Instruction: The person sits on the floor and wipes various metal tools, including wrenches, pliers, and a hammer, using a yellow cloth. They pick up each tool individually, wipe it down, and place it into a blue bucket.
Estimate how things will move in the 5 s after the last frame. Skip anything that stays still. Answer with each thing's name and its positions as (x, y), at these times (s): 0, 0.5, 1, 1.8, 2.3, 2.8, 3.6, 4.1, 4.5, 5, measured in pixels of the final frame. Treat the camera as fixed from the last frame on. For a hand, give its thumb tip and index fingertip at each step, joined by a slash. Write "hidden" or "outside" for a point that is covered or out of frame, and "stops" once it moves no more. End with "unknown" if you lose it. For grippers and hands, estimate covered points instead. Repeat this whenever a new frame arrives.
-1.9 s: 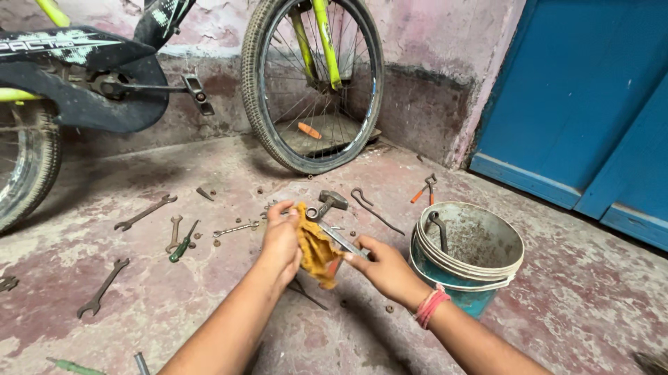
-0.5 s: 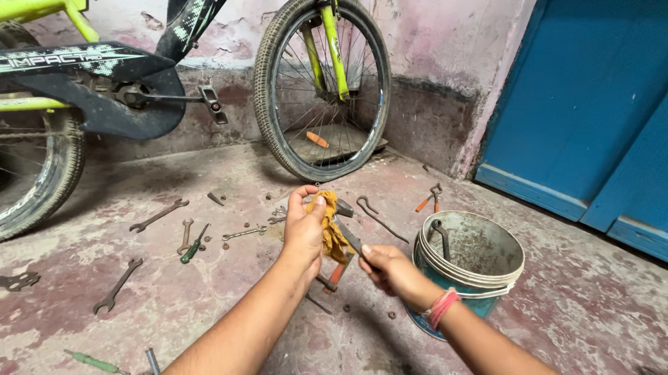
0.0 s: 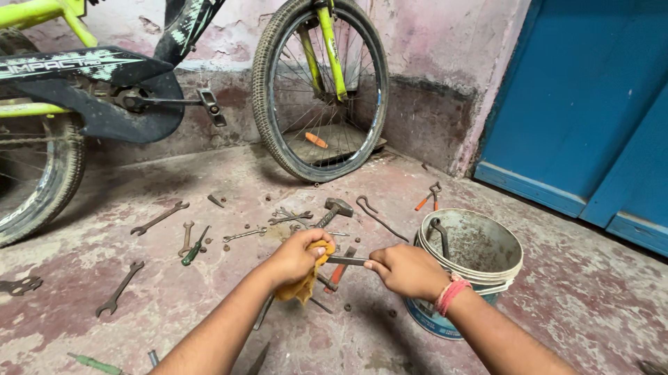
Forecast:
yellow cloth: (304, 279) (324, 236) (308, 271) (314, 268) (325, 247) (336, 255) (353, 259) (324, 255) (305, 248) (292, 238)
long ring wrench: (360, 262) (358, 260) (357, 263) (361, 274) (349, 251) (353, 278) (349, 263) (342, 282) (326, 280) (315, 266)
left hand: (324, 249)/(331, 247) (310, 203)/(316, 197) (321, 244)/(325, 243) (317, 263)/(328, 259) (313, 212)/(319, 205) (309, 218)/(347, 225) (335, 220)/(343, 232) (291, 227)/(325, 229) (272, 224)/(293, 217) (265, 223)/(282, 218)
right hand: (368, 266)/(377, 271) (355, 253)/(359, 274) (361, 267)/(372, 276) (366, 278)/(376, 285) (354, 251)/(360, 267) (351, 270)/(355, 285) (360, 280)/(368, 289) (342, 268)/(340, 278) (335, 293)/(325, 288) (327, 280)/(324, 278)

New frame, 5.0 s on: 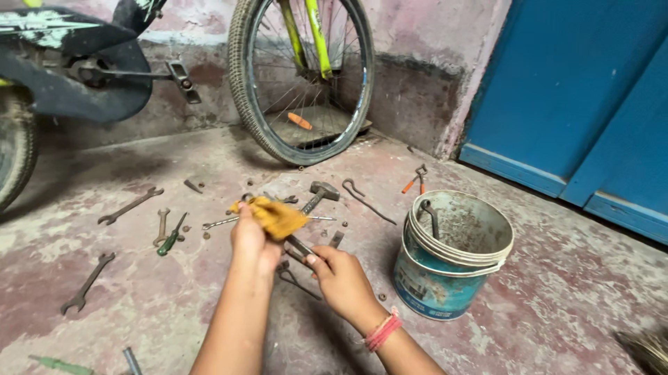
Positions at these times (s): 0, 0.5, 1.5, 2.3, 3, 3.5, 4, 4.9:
yellow cloth: (274, 218) (279, 222) (308, 242) (301, 233) (326, 245) (320, 243) (316, 235) (308, 235)
long ring wrench: (299, 246) (299, 247) (303, 253) (298, 236) (321, 236) (348, 235) (363, 228) (344, 243)
left hand: (244, 203)/(263, 197) (250, 210)/(272, 201) (279, 229)/(301, 222) (274, 220)/(296, 213) (298, 224)/(316, 220) (302, 232)/(308, 214) (292, 220)/(303, 223) (299, 231)/(312, 221)
right hand: (312, 259)/(309, 258) (310, 248)/(307, 248) (317, 261)/(310, 253) (320, 259)/(308, 244) (330, 258)/(321, 256) (335, 260)/(337, 258) (351, 249)/(350, 247) (352, 250)/(342, 262)

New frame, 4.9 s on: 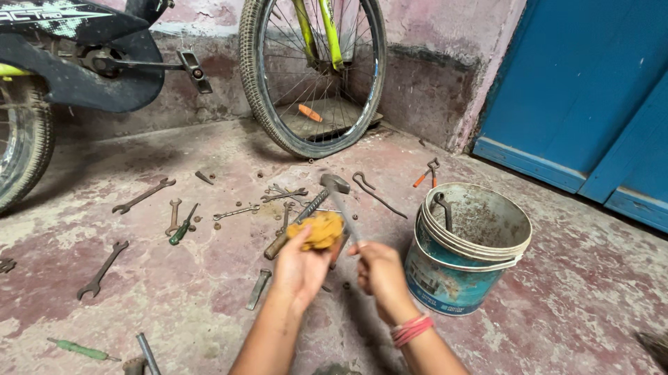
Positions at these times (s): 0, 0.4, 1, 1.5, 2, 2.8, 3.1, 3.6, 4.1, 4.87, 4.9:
yellow cloth: (319, 229) (306, 203) (321, 216) (301, 203) (329, 247) (361, 235) (326, 226) (339, 227) (296, 210) (308, 188) (314, 189)
long ring wrench: (355, 237) (329, 250) (324, 240) (317, 246) (301, 247) (336, 233) (320, 257) (320, 238) (318, 247) (337, 216) (335, 217)
left hand: (310, 225)/(323, 216) (283, 204)/(303, 200) (301, 216)/(320, 217) (280, 207)/(294, 205) (320, 248)/(329, 240) (340, 234)/(348, 235) (302, 223)/(314, 222) (310, 221)/(322, 225) (275, 211)/(284, 205) (292, 182)/(297, 183) (294, 184)/(299, 185)
right hand: (363, 245)/(353, 256) (339, 258)/(331, 275) (335, 252)/(327, 269) (328, 257)/(321, 273) (355, 253)/(354, 219) (351, 261)/(345, 267) (325, 270)/(326, 282) (329, 256)/(330, 265) (328, 264)/(338, 275) (348, 231)/(354, 241) (345, 233)/(350, 243)

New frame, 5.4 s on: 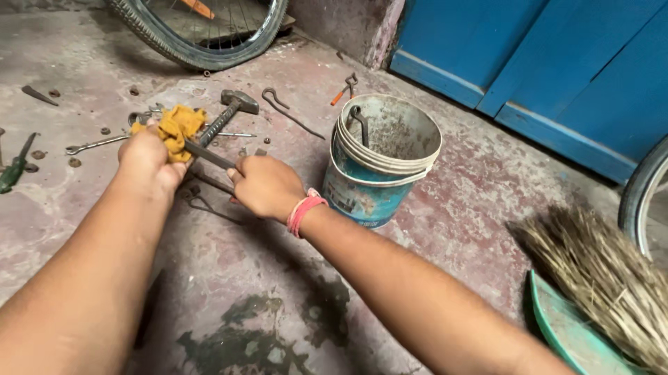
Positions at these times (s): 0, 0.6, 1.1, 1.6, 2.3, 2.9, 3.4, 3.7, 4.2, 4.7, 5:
yellow cloth: (177, 128) (209, 139) (235, 153) (229, 150) (226, 156) (208, 186) (181, 147) (199, 170) (173, 141) (183, 153) (172, 130)
long ring wrench: (212, 157) (230, 161) (233, 161) (245, 168) (250, 172) (242, 182) (225, 184) (231, 187) (231, 174) (257, 158) (259, 158)
left hand: (152, 127)/(165, 121) (189, 121)/(198, 122) (213, 140)/(220, 145) (210, 138)/(217, 139) (211, 141)/(218, 148) (227, 158)/(205, 169) (184, 124)/(169, 151) (208, 146)/(192, 167) (119, 114)/(142, 124) (180, 132)/(192, 135) (168, 114)/(182, 115)
right hand: (231, 174)/(241, 183) (244, 173)/(248, 185) (243, 178)/(248, 184) (250, 170)/(268, 192) (252, 180)/(256, 191) (251, 188)/(253, 186) (231, 190)/(237, 192) (243, 193)/(255, 194) (249, 184)/(256, 187) (268, 166)/(275, 172) (269, 166)/(276, 173)

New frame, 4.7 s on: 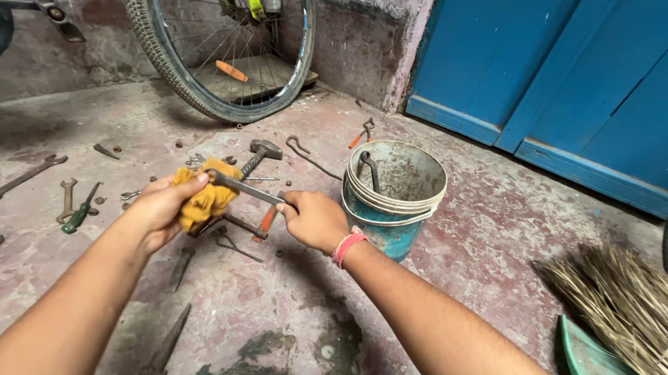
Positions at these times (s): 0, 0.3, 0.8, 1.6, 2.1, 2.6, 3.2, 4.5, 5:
yellow cloth: (206, 195) (197, 175) (203, 174) (211, 180) (203, 194) (205, 186) (228, 184) (242, 187) (260, 204)
long ring wrench: (269, 199) (272, 198) (264, 201) (268, 206) (275, 204) (268, 205) (259, 209) (250, 213) (261, 219)
left hand: (203, 177)/(214, 179) (194, 162)/(206, 161) (201, 162)/(213, 160) (218, 167)/(219, 162) (208, 177)/(216, 178) (214, 171)/(213, 164) (229, 187)/(217, 186) (225, 168)/(237, 178) (245, 182)/(255, 194)
right hand: (280, 206)/(286, 211) (281, 206)/(288, 212) (271, 205)/(285, 222) (274, 210)/(286, 225) (284, 211)/(299, 224) (275, 209)/(292, 223) (266, 215)/(276, 221) (249, 211)/(255, 230) (263, 221)/(270, 240)

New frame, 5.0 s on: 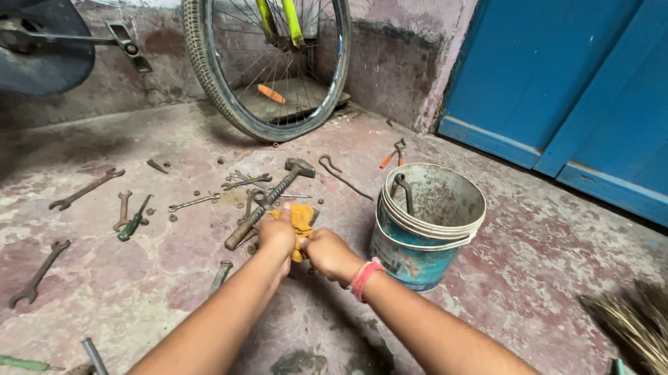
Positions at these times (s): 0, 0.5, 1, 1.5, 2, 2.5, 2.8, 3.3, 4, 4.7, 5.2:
yellow cloth: (299, 224) (301, 282) (294, 285) (294, 285) (294, 285) (294, 285) (294, 285) (294, 285) (294, 285) (270, 263) (190, 233)
long ring wrench: (300, 239) (334, 246) (331, 237) (408, 162) (493, 177) (436, 204) (430, 208) (418, 213) (405, 198) stops
left hand: (285, 202)/(292, 213) (290, 307)/(291, 275) (310, 241)/(314, 225) (385, 169)/(375, 169) (455, 207)/(459, 187) (408, 198)/(393, 163) (406, 200)/(396, 166) (406, 199)/(396, 166) (263, 211)/(263, 179) (195, 257)/(200, 240) (192, 225)/(198, 222)
right hand: (300, 241)/(306, 260) (337, 256)/(340, 264) (347, 251)/(339, 242) (425, 167)/(444, 156) (494, 140)/(502, 121) (432, 178)/(429, 174) (426, 181)/(428, 176) (423, 200)/(414, 191) (342, 183)/(338, 174) (275, 258)/(279, 251) (231, 253)/(220, 242)

